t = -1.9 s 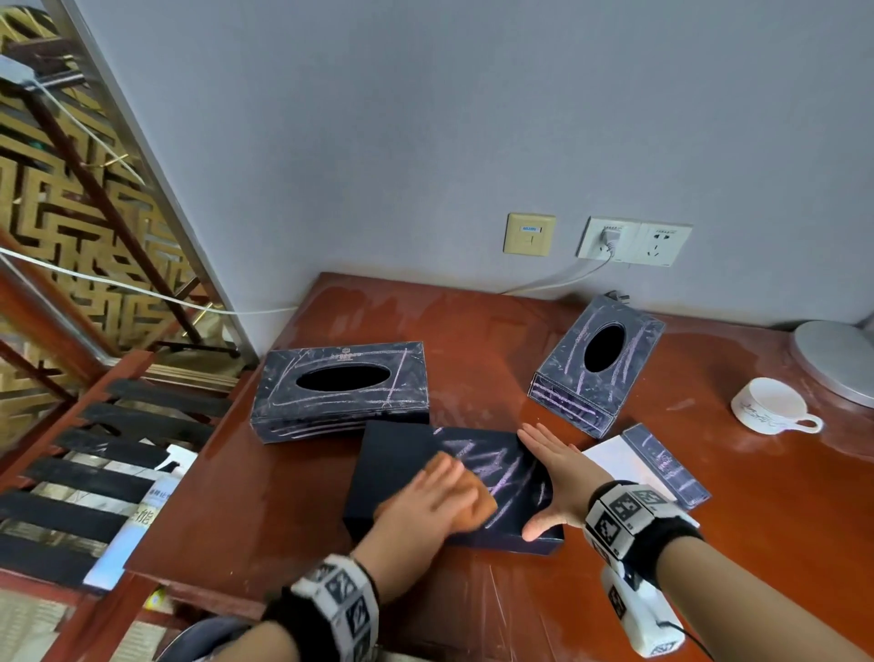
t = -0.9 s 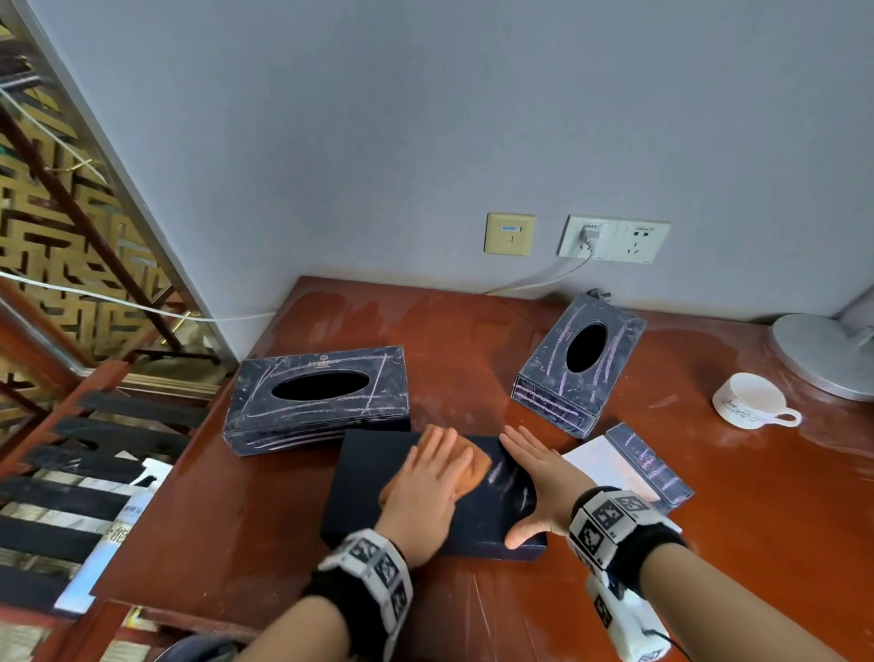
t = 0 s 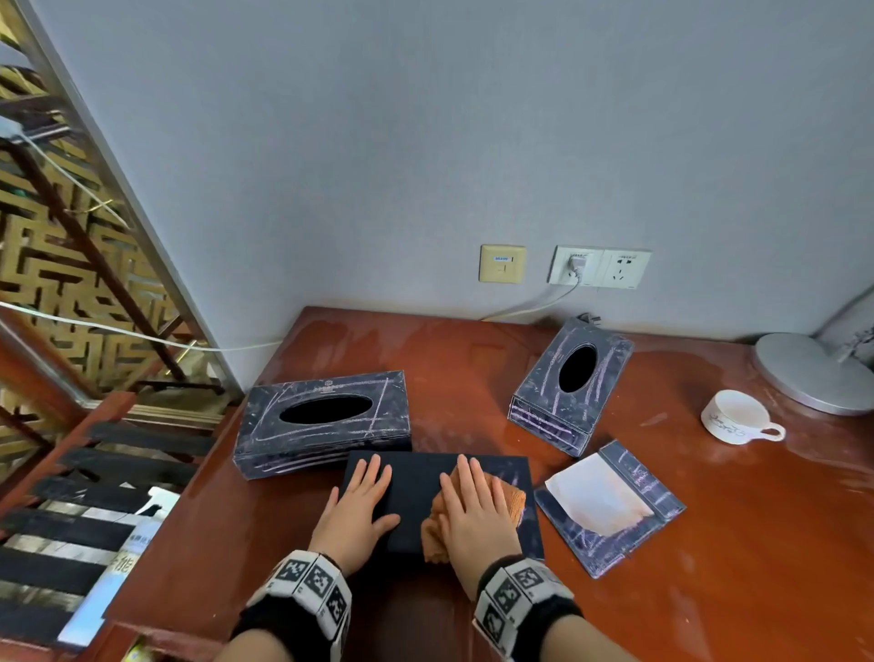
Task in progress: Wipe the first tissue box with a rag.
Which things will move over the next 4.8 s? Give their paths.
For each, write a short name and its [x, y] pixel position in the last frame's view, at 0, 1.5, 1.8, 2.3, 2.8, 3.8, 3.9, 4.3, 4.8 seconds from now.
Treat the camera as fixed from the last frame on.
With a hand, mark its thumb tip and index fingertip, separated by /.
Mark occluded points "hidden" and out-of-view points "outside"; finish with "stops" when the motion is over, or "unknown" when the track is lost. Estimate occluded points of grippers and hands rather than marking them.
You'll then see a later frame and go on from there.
orange rag: [475, 513] [532, 537] [522, 546] [542, 477] [548, 474] [552, 487] [551, 493] [536, 535] [534, 563]
dark tissue box with tissues inside: [434, 508] [438, 508] [434, 510] [436, 502] [451, 513] [461, 500] [464, 505] [461, 530] [454, 559]
left hand: [396, 509]/[387, 455] [397, 507]/[385, 457] [383, 574]/[350, 481] [370, 491]/[341, 434] [383, 506]/[364, 433] [404, 463]/[380, 422] [413, 490]/[386, 431] [421, 547]/[395, 471] [412, 584]/[383, 503]
right hand: [440, 529]/[448, 523] [539, 535]/[526, 487] [493, 566]/[530, 492] [518, 485]/[531, 478] [519, 480]/[535, 482] [537, 478]/[547, 442] [533, 487]/[542, 449] [509, 547]/[526, 491] [505, 580]/[523, 520]

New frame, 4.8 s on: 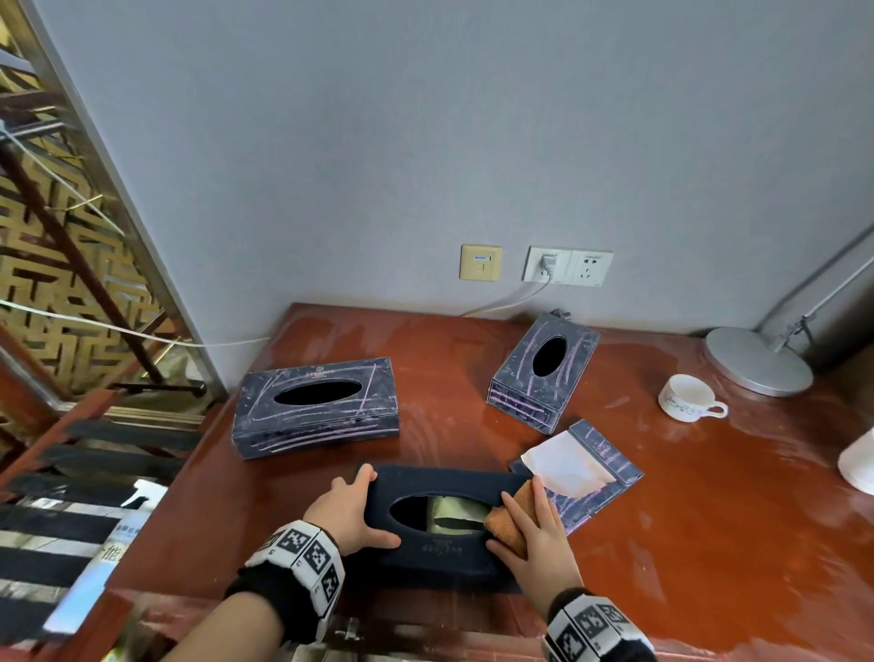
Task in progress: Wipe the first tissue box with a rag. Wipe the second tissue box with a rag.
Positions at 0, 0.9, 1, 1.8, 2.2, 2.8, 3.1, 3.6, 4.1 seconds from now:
orange rag: [511, 519] [414, 394] [401, 390] [433, 335] [337, 333] [359, 353] [348, 349] [358, 378] [339, 386]
dark tissue box with tissues inside: [440, 524] [408, 509] [408, 509] hidden hidden hidden hidden hidden hidden
dark chalk-marked empty tissue box: [317, 404] [314, 393] [316, 392] [374, 349] [369, 337] [369, 337] [374, 347] [371, 352] [369, 353]
left hand: [403, 539]/[375, 473] [289, 430]/[259, 369] [289, 432]/[259, 368] [349, 381]/[332, 326] [307, 336]/[300, 304] [363, 335]/[370, 323] [358, 355]/[366, 339] [334, 401]/[363, 374] [316, 401]/[344, 388]
right hand: [486, 534]/[502, 483] [418, 402]/[412, 376] [400, 399]/[403, 372] [439, 340]/[440, 316] [351, 330]/[338, 313] [382, 346]/[399, 310] [419, 398]/[422, 335] [416, 402]/[426, 338] [416, 404]/[427, 339]

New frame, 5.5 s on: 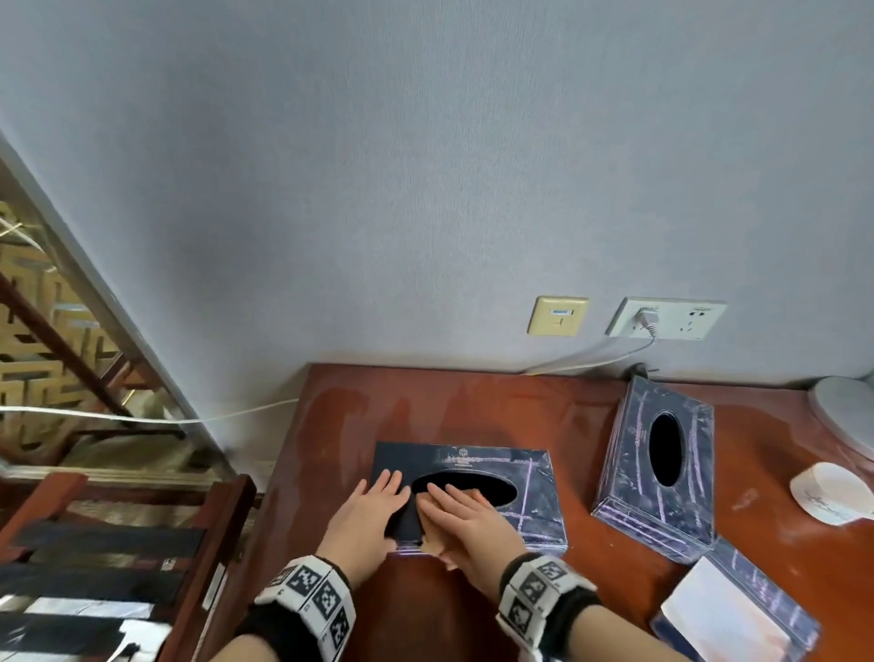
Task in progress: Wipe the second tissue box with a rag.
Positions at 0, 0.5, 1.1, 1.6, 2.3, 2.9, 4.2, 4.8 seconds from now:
orange rag: [437, 532] [561, 527] [555, 480] [439, 464] [515, 477] [553, 527] [557, 545] [572, 488]
left hand: [397, 531]/[413, 466] [389, 527]/[411, 468] [412, 519]/[410, 460] [407, 528]/[397, 440] [409, 524]/[394, 448] [405, 519]/[409, 505] [404, 542]/[416, 483] [397, 451]/[397, 430]
right hand: [439, 571]/[419, 506] [569, 532]/[527, 511] [559, 483]/[533, 442] [460, 474]/[421, 446] [506, 512]/[486, 453] [554, 543]/[512, 510] [536, 562]/[538, 474] [536, 465]/[539, 430]

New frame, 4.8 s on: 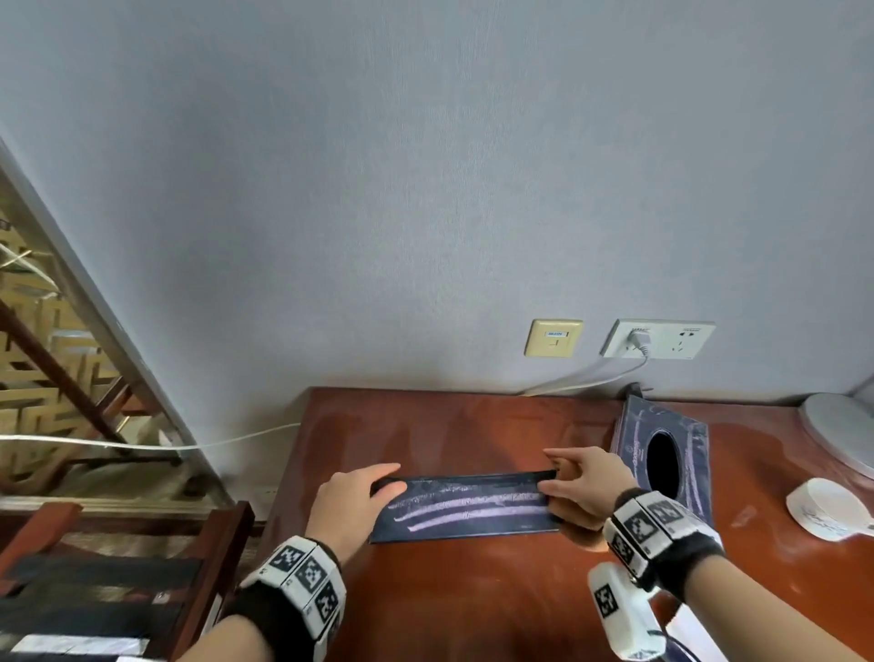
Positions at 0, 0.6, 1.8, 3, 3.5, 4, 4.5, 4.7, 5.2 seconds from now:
orange rag: [574, 508] [562, 485] [384, 458] [423, 476] [420, 459] [414, 470] [509, 506] [483, 443] [490, 470]
dark chalk-marked empty tissue box: [464, 505] [463, 487] [467, 484] [468, 482] [469, 482] [465, 483] [457, 484] [464, 483] [464, 483]
left hand: [401, 474]/[400, 453] [401, 448]/[397, 431] [356, 432]/[335, 401] [427, 523]/[447, 493] [407, 490]/[420, 437] [392, 534]/[417, 480] [484, 510]/[519, 474] [460, 454]/[483, 412] [483, 492]/[475, 415]
right hand: [537, 485]/[540, 451] [529, 462]/[534, 432] [386, 472]/[380, 415] [532, 493]/[517, 423] [533, 491]/[518, 424] [532, 492]/[517, 425] [533, 493]/[517, 424] [534, 493]/[518, 424] [530, 464]/[511, 414]

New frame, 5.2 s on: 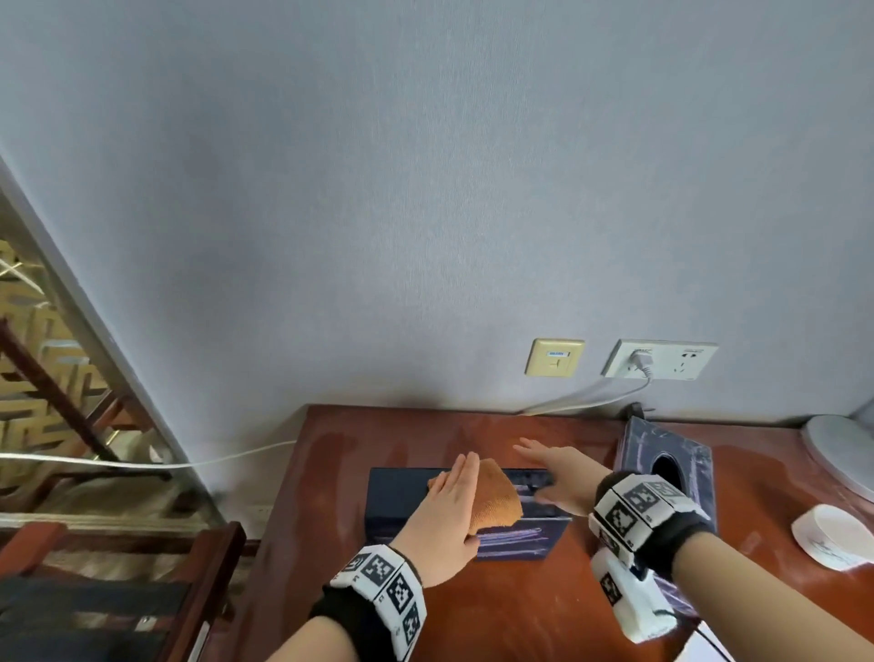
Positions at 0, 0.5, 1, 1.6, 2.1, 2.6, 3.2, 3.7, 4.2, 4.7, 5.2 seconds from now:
orange rag: [492, 498] [467, 502] [569, 485] [577, 510] [545, 500] [601, 472] [556, 440] [512, 450] [494, 438] [509, 466] [454, 472]
dark chalk-marked empty tissue box: [464, 512] [468, 509] [469, 511] [469, 512] [448, 511] [460, 504] [479, 492] [475, 498] [474, 499] [476, 502] [478, 508]
left hand: [484, 521]/[476, 440] [458, 541]/[440, 442] [455, 508]/[449, 444] [470, 517]/[453, 456] [540, 519]/[518, 452] [545, 523]/[521, 449] [463, 512]/[445, 424] [459, 482]/[448, 412] [460, 487]/[453, 419] [461, 488]/[450, 416] [465, 505]/[449, 392]
right hand: [532, 492]/[513, 437] [462, 511]/[444, 464] [582, 482]/[553, 472] [588, 516]/[559, 472] [560, 506]/[527, 470] [615, 482]/[579, 464] [556, 444]/[539, 423] [508, 467]/[496, 407] [499, 443]/[485, 400] [501, 457]/[463, 441] [455, 479]/[415, 447]

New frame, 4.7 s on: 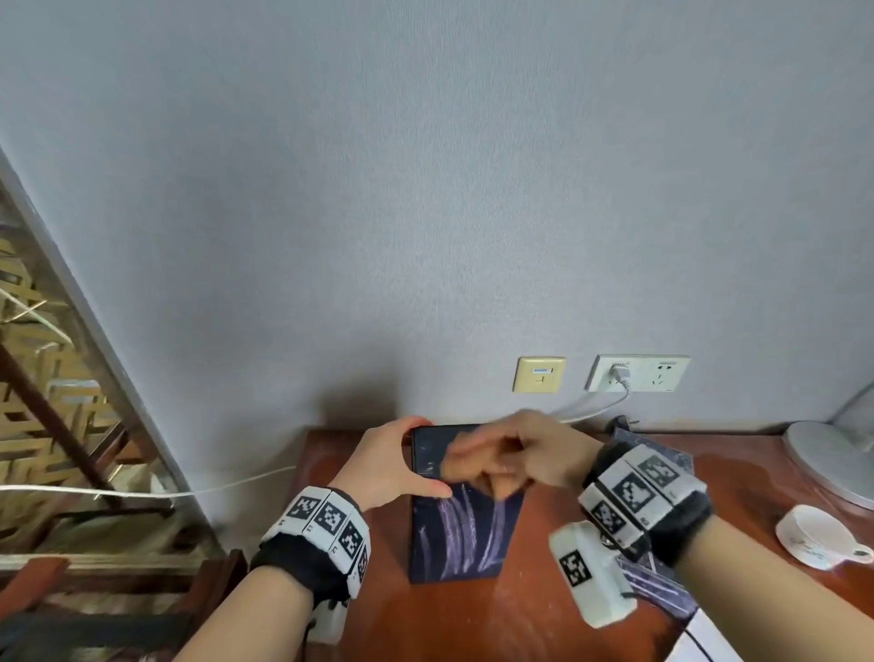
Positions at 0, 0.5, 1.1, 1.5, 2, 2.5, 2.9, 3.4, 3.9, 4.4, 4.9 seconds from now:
orange rag: [489, 467] [440, 475] [561, 443] [567, 452] [562, 496] [474, 459] [371, 509] [403, 494] [433, 510] [424, 500] [459, 505]
dark chalk-marked empty tissue box: [463, 505] [464, 509] [469, 506] [460, 503] [456, 497] [437, 519] [455, 508] [450, 515] [445, 514] stops
left hand: [449, 492]/[438, 427] [452, 506]/[436, 405] [484, 498]/[472, 415] [512, 480]/[493, 413] [402, 517]/[394, 448] [364, 553]/[360, 486] [363, 503]/[373, 432] [403, 493]/[396, 508] [424, 582]/[446, 534] [427, 537]/[431, 515] [457, 581]/[473, 524]
right hand: [481, 459]/[448, 446] [442, 481]/[405, 454] [570, 444]/[542, 416] [569, 451]/[548, 419] [562, 498]/[544, 478] [486, 457]/[466, 432] [365, 505]/[360, 455] [505, 526]/[498, 456] [501, 521]/[497, 453] [501, 524]/[497, 457] [501, 527]/[497, 462]

